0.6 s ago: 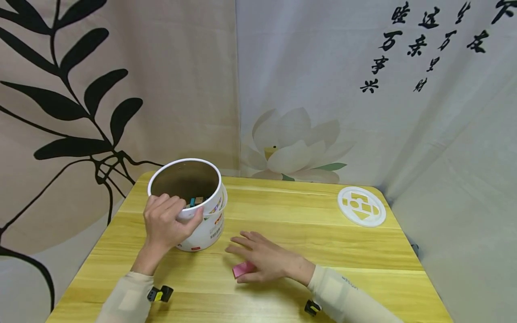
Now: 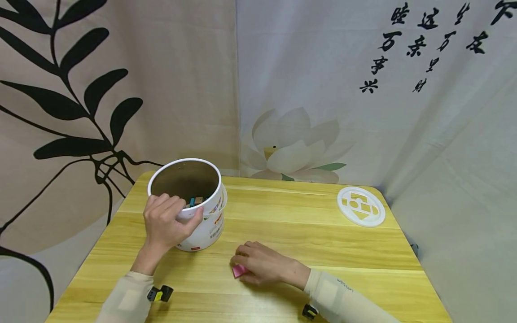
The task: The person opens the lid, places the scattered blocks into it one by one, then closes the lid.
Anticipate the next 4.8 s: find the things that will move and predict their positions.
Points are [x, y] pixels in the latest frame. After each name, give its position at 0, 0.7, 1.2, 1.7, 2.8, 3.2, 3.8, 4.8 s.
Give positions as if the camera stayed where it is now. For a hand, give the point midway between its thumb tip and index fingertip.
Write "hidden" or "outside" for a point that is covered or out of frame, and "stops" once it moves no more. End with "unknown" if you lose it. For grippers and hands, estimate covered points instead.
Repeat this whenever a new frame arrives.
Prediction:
pink block: [241, 270] [240, 271] [246, 256] [246, 225] [220, 180] [207, 174] [189, 176] hidden
right hand: [233, 272] [237, 272] [240, 258] [239, 228] [213, 182] [200, 176] [184, 178] [178, 173]

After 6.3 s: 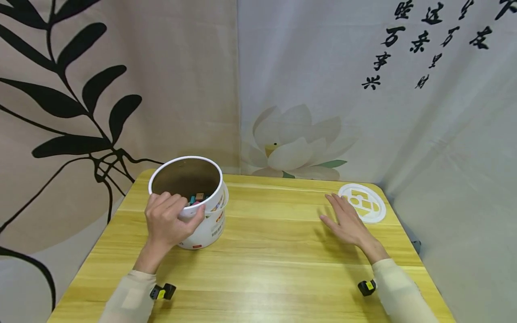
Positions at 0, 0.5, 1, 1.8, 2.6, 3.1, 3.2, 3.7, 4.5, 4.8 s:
white round lid with shape cutouts: [362, 203] [362, 203] [362, 202] [357, 206] [311, 183] [276, 171] [268, 170] [229, 168] [188, 175] [182, 179]
left hand: [188, 211] [188, 211] [187, 211] [188, 211] [187, 211] [187, 212] [187, 212] [186, 210] [161, 177] [163, 177]
right hand: [320, 206] [345, 210] [348, 216] [344, 217] [304, 202] [271, 193] [265, 192] [233, 190] [199, 195] [194, 199]

